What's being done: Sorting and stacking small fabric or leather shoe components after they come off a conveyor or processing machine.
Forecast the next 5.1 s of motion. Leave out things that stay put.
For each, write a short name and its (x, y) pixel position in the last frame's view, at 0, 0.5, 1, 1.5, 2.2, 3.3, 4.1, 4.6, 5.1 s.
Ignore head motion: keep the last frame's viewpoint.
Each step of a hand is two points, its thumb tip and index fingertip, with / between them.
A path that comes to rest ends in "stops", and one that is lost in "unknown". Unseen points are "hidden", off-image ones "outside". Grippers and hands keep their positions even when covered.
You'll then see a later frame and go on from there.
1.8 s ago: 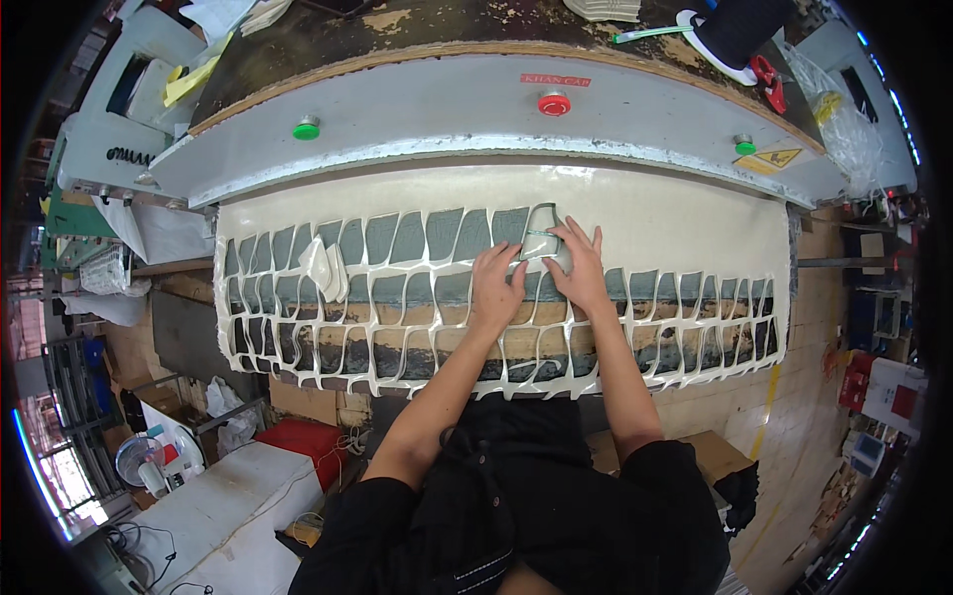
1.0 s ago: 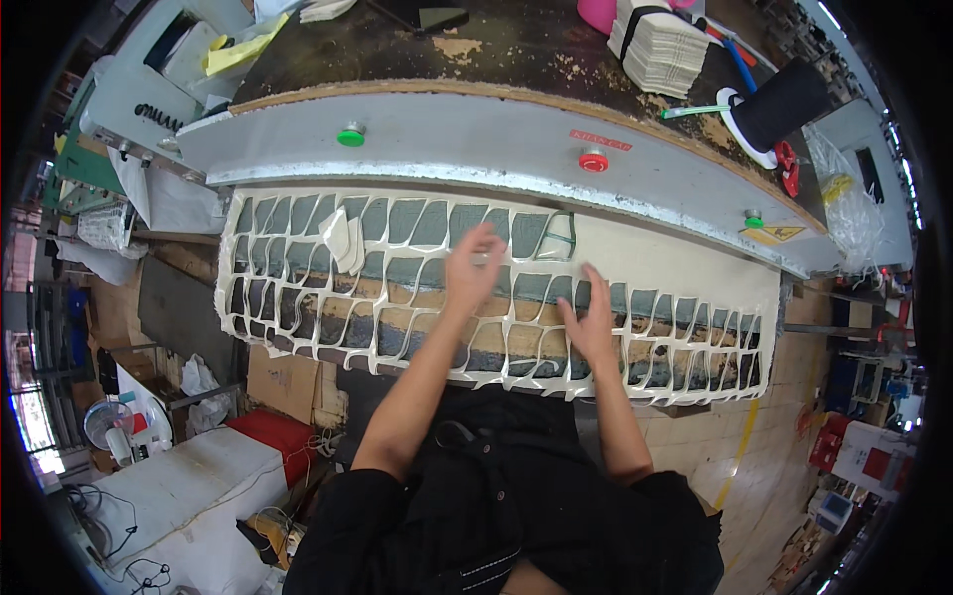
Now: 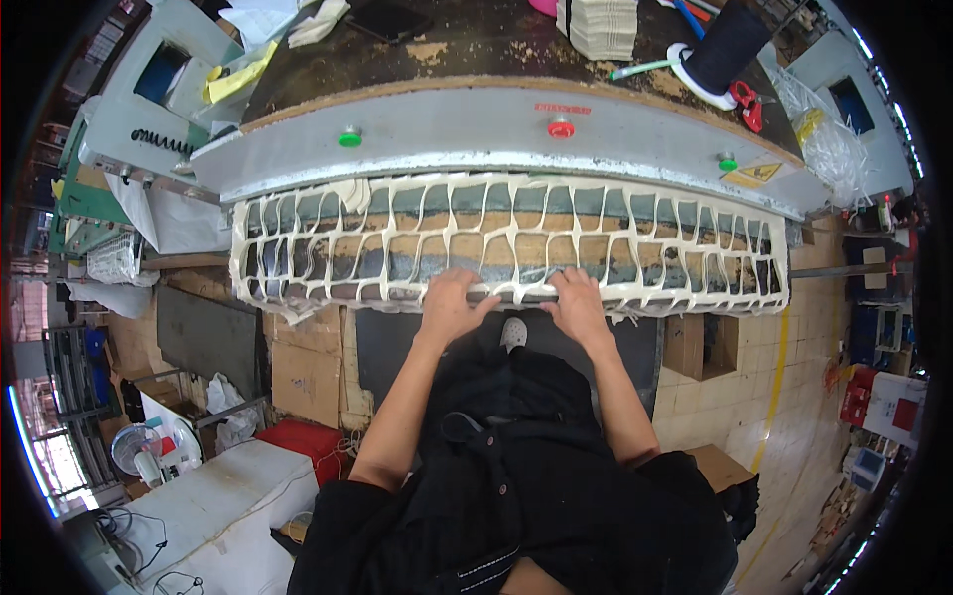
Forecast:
green metal cutting die: (544, 168) (544, 168) (556, 174) (562, 190) (576, 173) (573, 164) (573, 164) (573, 164) (569, 172)
stack of cream cut pieces: hidden hidden hidden (529, 210) (475, 182) stops
left hand: (496, 296)/(476, 284) (490, 284)/(474, 278) (536, 243)/(516, 199) (512, 190)/(508, 198) (574, 227)/(562, 183) (347, 86)/(294, 109) (487, 294)/(462, 278) (492, 291)/(469, 289) (493, 246)/(485, 250)
right hand: (544, 307)/(550, 284) (554, 298)/(558, 282) (552, 179)/(565, 164) (563, 184)/(558, 191) (574, 204)/(573, 197) (540, 285)/(551, 265) (538, 301)/(550, 277) (555, 289)/(567, 270) (556, 184)/(576, 158)

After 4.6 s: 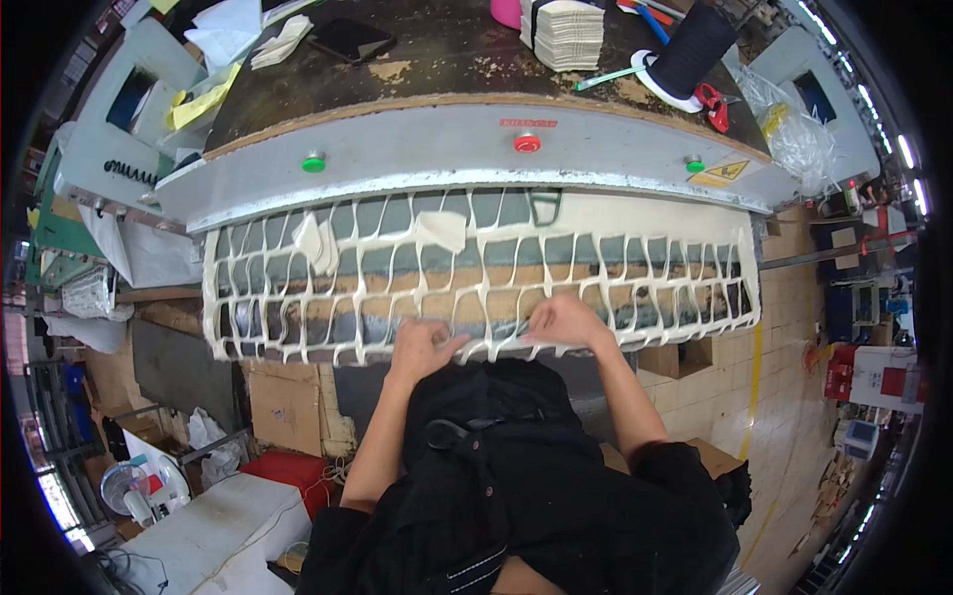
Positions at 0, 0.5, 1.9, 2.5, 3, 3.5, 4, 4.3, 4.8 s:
green metal cutting die: (545, 207) (541, 212) (567, 222) (571, 218) (574, 213) stops
sliding cutting board with perforated cream sheet: (488, 271) (485, 294) (485, 294) (485, 294) (487, 278) (502, 281) (517, 281) (506, 280) (501, 266)
left hand: (466, 340)/(443, 338) (465, 296)/(457, 300) (555, 248)/(546, 232) (555, 244)/(552, 228) (559, 262)/(553, 242) (550, 331)/(537, 320) (557, 332)/(536, 321) (557, 334)/(537, 329) (577, 274)/(545, 234)
right hand: (528, 333)/(539, 313) (527, 224)/(547, 196) (569, 242)/(576, 217) (572, 240)/(580, 216) (605, 213)/(611, 212) (611, 326)/(617, 315) (600, 338)/(619, 315) (602, 343)/(620, 323) (551, 223)/(580, 197)

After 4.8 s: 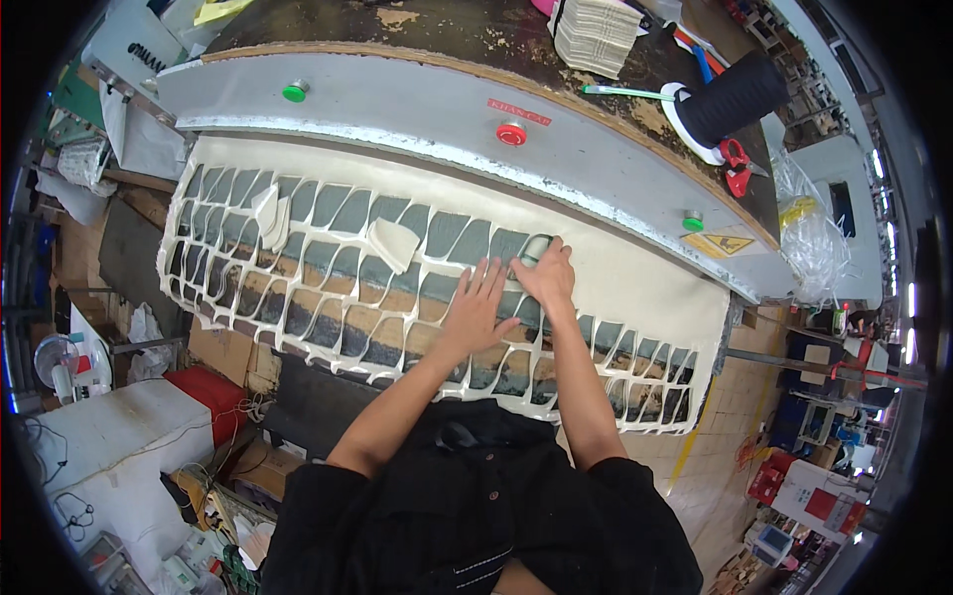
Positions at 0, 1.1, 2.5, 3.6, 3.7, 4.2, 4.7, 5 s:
green metal cutting die: (536, 251) (578, 266) (571, 262) hidden hidden (574, 264) (563, 263) (619, 272)
sliding cutting board with perforated cream sheet: (439, 286) (439, 286) (439, 286) (461, 308) (464, 306) (452, 298) (394, 270) (394, 270)
left hand: (518, 319)/(501, 266) (513, 318)/(498, 270) (552, 323)/(549, 273) (473, 381)/(460, 365) (475, 379)/(460, 361) (473, 363)/(452, 361) stops
right hand: (513, 257)/(556, 239) (572, 282)/(576, 242) (553, 286)/(580, 257) (521, 403)/(544, 389) (525, 400)/(544, 387) (536, 391)/(556, 383) (548, 268)/(570, 242) (615, 281)/(618, 245)

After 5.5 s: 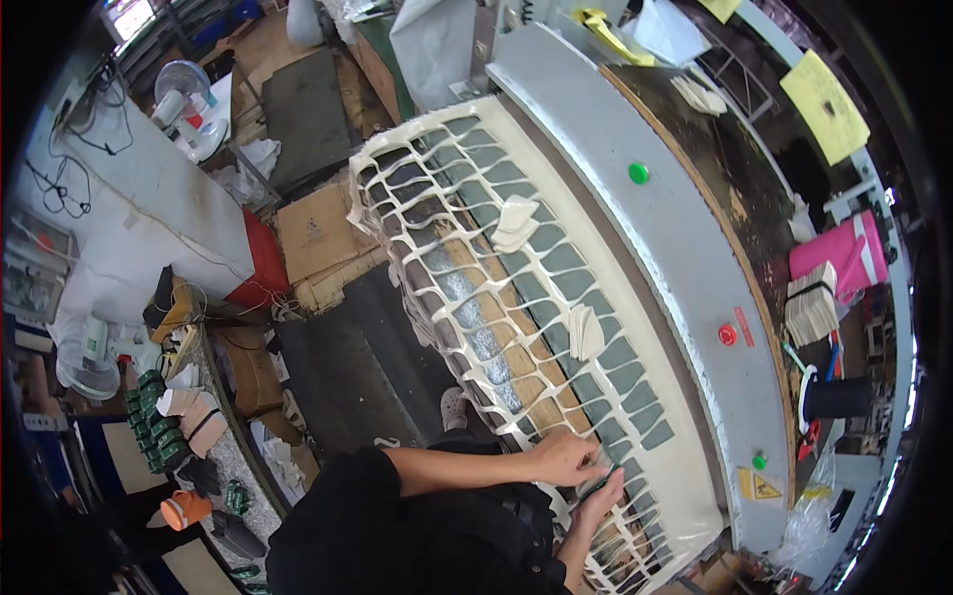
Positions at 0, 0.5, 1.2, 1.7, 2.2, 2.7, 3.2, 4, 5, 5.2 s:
green metal cutting die: (596, 483) (603, 459) (594, 457) stops
stack of cream cut pieces: (515, 225) (515, 225) (515, 225) (515, 225) (515, 225) (515, 225) (515, 230) (508, 247) (495, 285) (480, 301)
stack of cream cut pieces: (585, 332) (585, 332) (585, 332) (577, 334) (555, 376) (483, 343) (454, 351) (461, 346) (526, 297) hidden
small stack of cream cut pieces: hidden (563, 422) (605, 456) (616, 419) (563, 382) hidden hidden hidden hidden hidden
left hand: (604, 471)/(586, 461) (569, 403)/(562, 404) (588, 436)/(588, 419) (572, 341)/(566, 308) (558, 377)/(578, 356) (458, 354)/(544, 325) (512, 225)/(525, 194) (506, 251)/(525, 223) (486, 293)/(539, 240) (444, 314)/(539, 280)
right hand: (622, 471)/(604, 470) (625, 452)/(602, 452) (616, 447)/(610, 433) (639, 417)/(619, 397) (587, 386)/(551, 355) (489, 345)/(497, 327) (435, 352)/(451, 335) (444, 343)/(461, 333) (525, 313)/(532, 290) (510, 307)/(511, 291)

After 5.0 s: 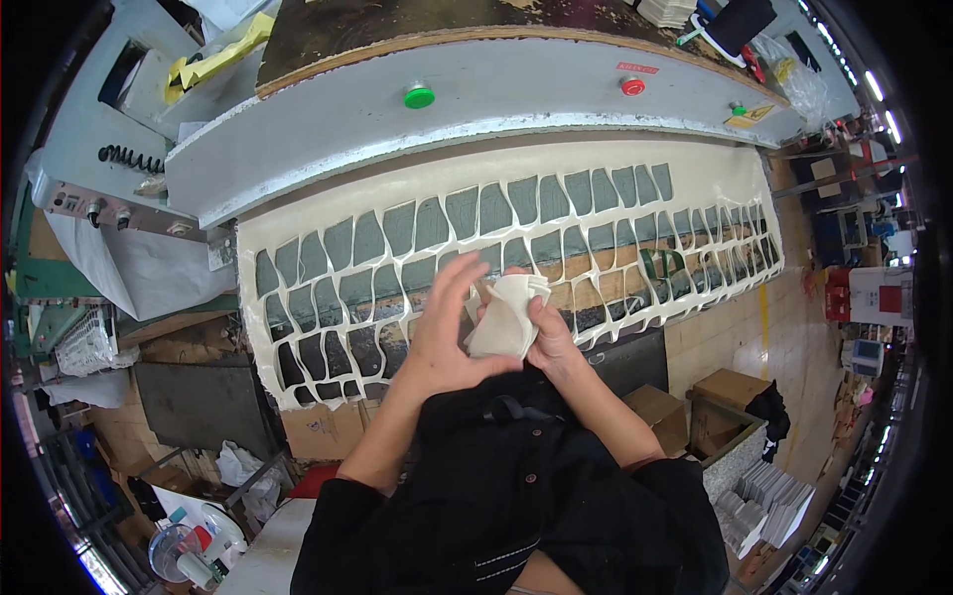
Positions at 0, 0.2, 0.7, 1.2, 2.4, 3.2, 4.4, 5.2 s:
stack of cream cut pieces: (500, 323) (505, 338) (504, 337) (508, 176) outside (488, 2) outside outside
left hand: (507, 336)/(469, 262) (511, 381)/(515, 277) (512, 372)/(516, 282) (503, 212)/(472, 142) outside outside outside outside
right hand: (543, 303)/(504, 272) (523, 310)/(488, 288) (492, 333)/(485, 296) (525, 210)/(556, 128) (472, 22)/outside outside outside (507, 21)/(489, 3)

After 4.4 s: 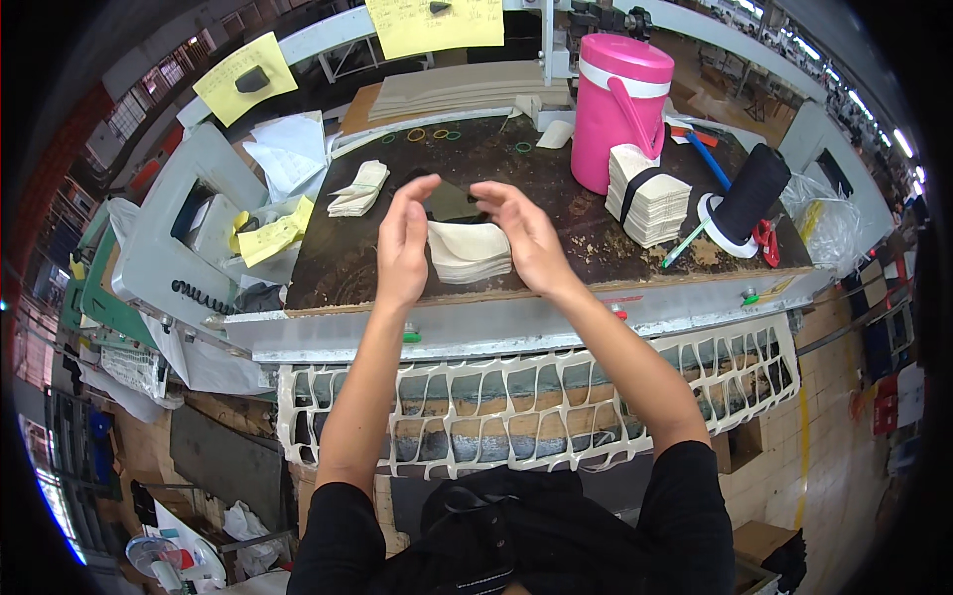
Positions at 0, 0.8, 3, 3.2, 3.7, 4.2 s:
stack of cream cut pieces: (469, 251) (459, 253) (489, 256) (497, 256) (493, 272) (503, 274)
black smartphone: (447, 199) (447, 199) (460, 197) (469, 190) (517, 213) (503, 232)
left hand: (402, 195)/(427, 177) (437, 256)/(434, 251) (438, 224)/(468, 181) (465, 222)/(465, 175) (507, 250)/(521, 183) (491, 268)/(512, 206)
right hand: (505, 199)/(474, 188) (482, 277)/(468, 257) (508, 291)/(498, 256) (515, 275)/(507, 251) (517, 267)/(512, 253) (511, 268)/(554, 235)

